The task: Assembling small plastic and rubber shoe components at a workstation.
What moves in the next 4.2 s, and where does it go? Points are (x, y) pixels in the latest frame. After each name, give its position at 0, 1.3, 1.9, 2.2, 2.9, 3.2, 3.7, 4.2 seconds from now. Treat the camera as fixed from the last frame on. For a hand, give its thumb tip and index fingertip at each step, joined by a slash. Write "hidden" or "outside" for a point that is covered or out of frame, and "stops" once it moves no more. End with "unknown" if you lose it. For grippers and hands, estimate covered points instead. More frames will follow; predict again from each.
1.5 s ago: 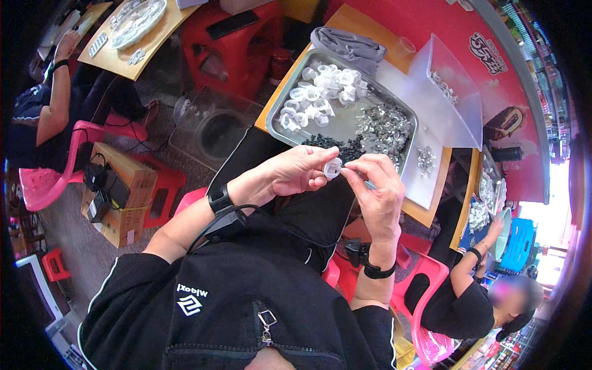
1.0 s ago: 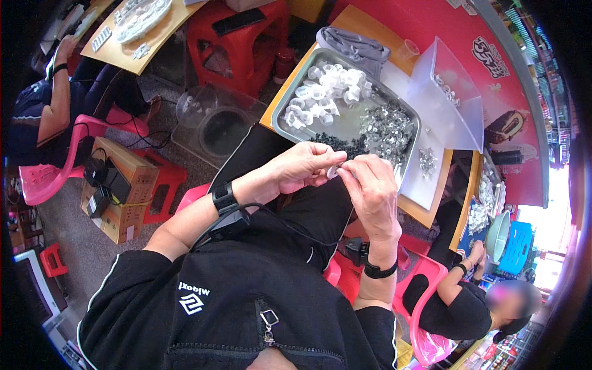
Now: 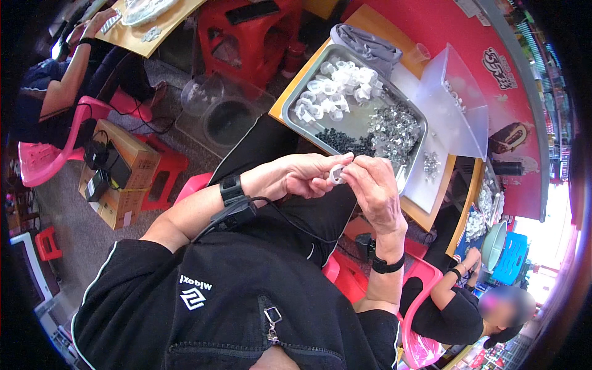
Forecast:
translucent white plastic cap: (337, 174) (428, 118) hidden hidden hidden hidden hidden hidden
translucent white plastic cap: hidden hidden hidden (352, 116) (340, 158) (332, 158) (335, 157) (337, 157)
small metal clip: hidden hidden hidden hidden hidden hidden (389, 142) (376, 145)
left hand: (344, 152)/(338, 173) (333, 142)/(335, 163) (328, 153)/(329, 160) (326, 138)/(330, 142) (334, 148)/(340, 149) (327, 145)/(332, 150) (329, 144)/(334, 149) (332, 145)/(337, 151)
right hand: (348, 176)/(349, 169) (432, 129)/(429, 128) (349, 112)/(354, 107) (358, 123)/(359, 120) (391, 155)/(392, 149) (375, 143)/(376, 139) (388, 145)/(387, 140) (383, 147)/(381, 142)

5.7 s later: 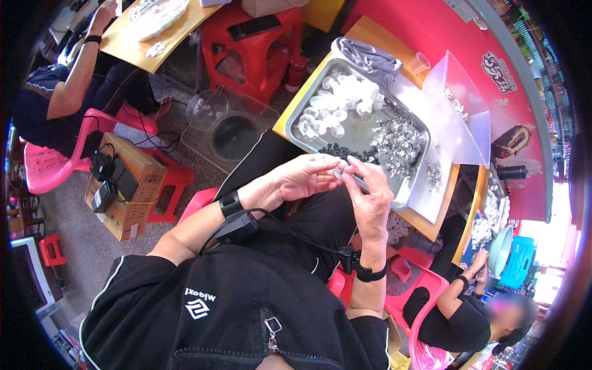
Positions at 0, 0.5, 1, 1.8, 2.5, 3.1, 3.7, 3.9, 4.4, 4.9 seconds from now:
translucent white plastic cap: (340, 168) (339, 172) (340, 175) (337, 182) (335, 197) (335, 199) (334, 198) (334, 198) (334, 200) (337, 192)
small metal clip: (343, 168) (342, 173) (343, 175) hidden hidden hidden hidden hidden hidden (338, 193)
left hand: (332, 158)/(340, 162) (333, 160)/(339, 165) (333, 162)/(339, 168) (333, 165)/(339, 179) (333, 179)/(338, 189) (334, 180)/(341, 193) (333, 182)/(341, 193) (333, 183)/(340, 193) (331, 184)/(336, 195) (333, 175)/(339, 187)
right hand: (346, 176)/(350, 160) (346, 180)/(349, 175) (348, 181)/(353, 177) (340, 187)/(344, 176) (334, 202)/(340, 192) (330, 204)/(341, 183) (331, 205)/(337, 183) (331, 204)/(336, 181) (331, 206)/(334, 182) (338, 201)/(349, 184)

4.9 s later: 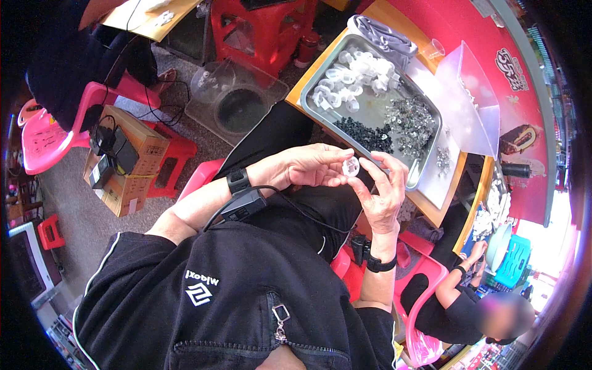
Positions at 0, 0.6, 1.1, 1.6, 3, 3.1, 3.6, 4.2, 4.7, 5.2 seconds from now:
translucent white plastic cap: (351, 166) (351, 163) (349, 163) (353, 160) (345, 185) (345, 184) (349, 182) (347, 176) (339, 189) (338, 188)
left hand: (347, 149)/(352, 161) (348, 147)/(354, 158) (344, 148)/(351, 155) (344, 138)/(356, 157) (346, 168)/(349, 180) (347, 167)/(349, 179) (347, 166)/(353, 174) (341, 163)/(349, 170) (334, 175)/(342, 179) (333, 172)/(340, 175)
right hand: (352, 175)/(366, 157) (345, 176)/(352, 162) (342, 176)/(351, 160) (360, 178)/(372, 166) (352, 185)/(353, 177) (353, 185)/(354, 177) (354, 185)/(356, 177) (346, 186)/(352, 183) (339, 194)/(345, 194) (344, 189)/(349, 189)

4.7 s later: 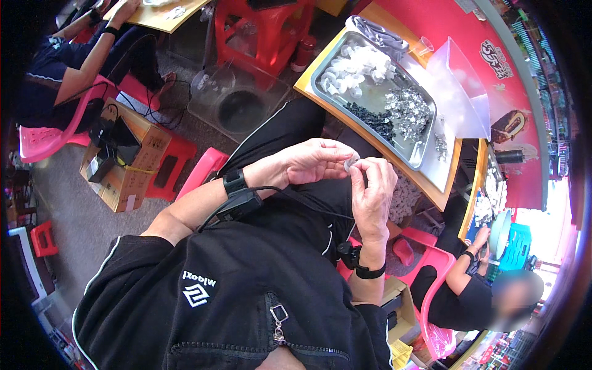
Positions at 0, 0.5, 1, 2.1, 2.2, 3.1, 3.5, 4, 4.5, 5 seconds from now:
translucent white plastic cap: (352, 164) (349, 164) (344, 156) (341, 156) (341, 156) (342, 159) (342, 159) (342, 161) (342, 163) (341, 166)
small metal clip: (355, 150) (352, 150) (348, 150) hidden hidden hidden hidden (345, 159) hidden hidden
left hand: (345, 149)/(353, 155) (343, 150)/(349, 154) (336, 146)/(344, 149) (334, 145)/(340, 148) (334, 145)/(340, 148) (335, 150)/(341, 151) (335, 150)/(340, 153) (335, 152)/(341, 155) stops
right hand: (352, 168)/(358, 168) (356, 163)/(361, 163) (350, 157)/(356, 158) (344, 157)/(350, 157) (344, 157)/(351, 157) (343, 160)/(349, 160) (342, 165)/(348, 164) stops

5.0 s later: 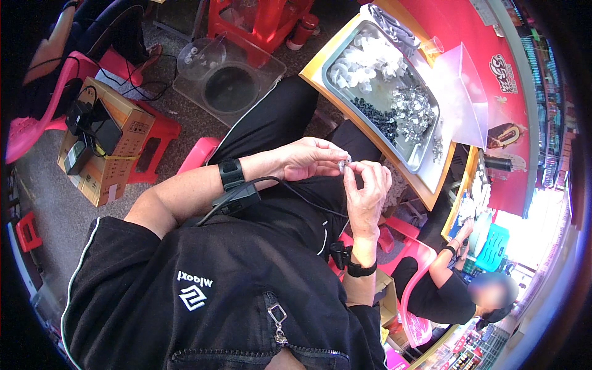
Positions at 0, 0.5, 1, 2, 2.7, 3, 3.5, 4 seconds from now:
translucent white plastic cap: (344, 166) (340, 169) (339, 174) (340, 176) (343, 172) (341, 165) (338, 171) (338, 181)
left hand: (339, 151)/(343, 156) (338, 153)/(340, 158) (342, 157)/(343, 170) (340, 160)/(343, 170) (341, 158)/(343, 161) (339, 150)/(341, 157) (340, 153)/(343, 167) (340, 165)/(342, 176)
right hand: (346, 170)/(352, 168) (342, 171)/(346, 172) (349, 173)/(351, 166) (342, 183)/(346, 176) (344, 175)/(349, 172) (343, 176)/(345, 170) (346, 173)/(348, 166) (344, 184)/(345, 175)

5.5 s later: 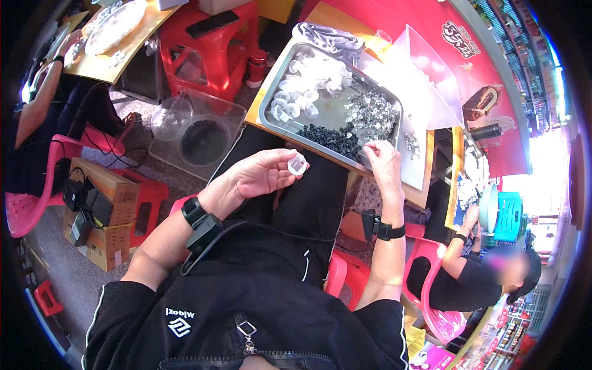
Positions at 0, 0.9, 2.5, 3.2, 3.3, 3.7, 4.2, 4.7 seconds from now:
translucent white plastic cap: (298, 166) (304, 163) (303, 165) (303, 174) stops
small dark metal clip: hidden (347, 156) (329, 163) (305, 168) (305, 168) (306, 170) (304, 171) (309, 168)
left hand: (289, 149)/(298, 158) (295, 149)/(307, 155) (294, 149)/(306, 160) (298, 157)/(306, 168) stops
right hand: (366, 148)/(367, 146) (354, 158)/(349, 150) (335, 163)/(328, 159) (308, 169)/(312, 164) (308, 170)/(312, 165) (309, 169)/(313, 164) (309, 173)/(310, 167) (315, 169)/(316, 164)

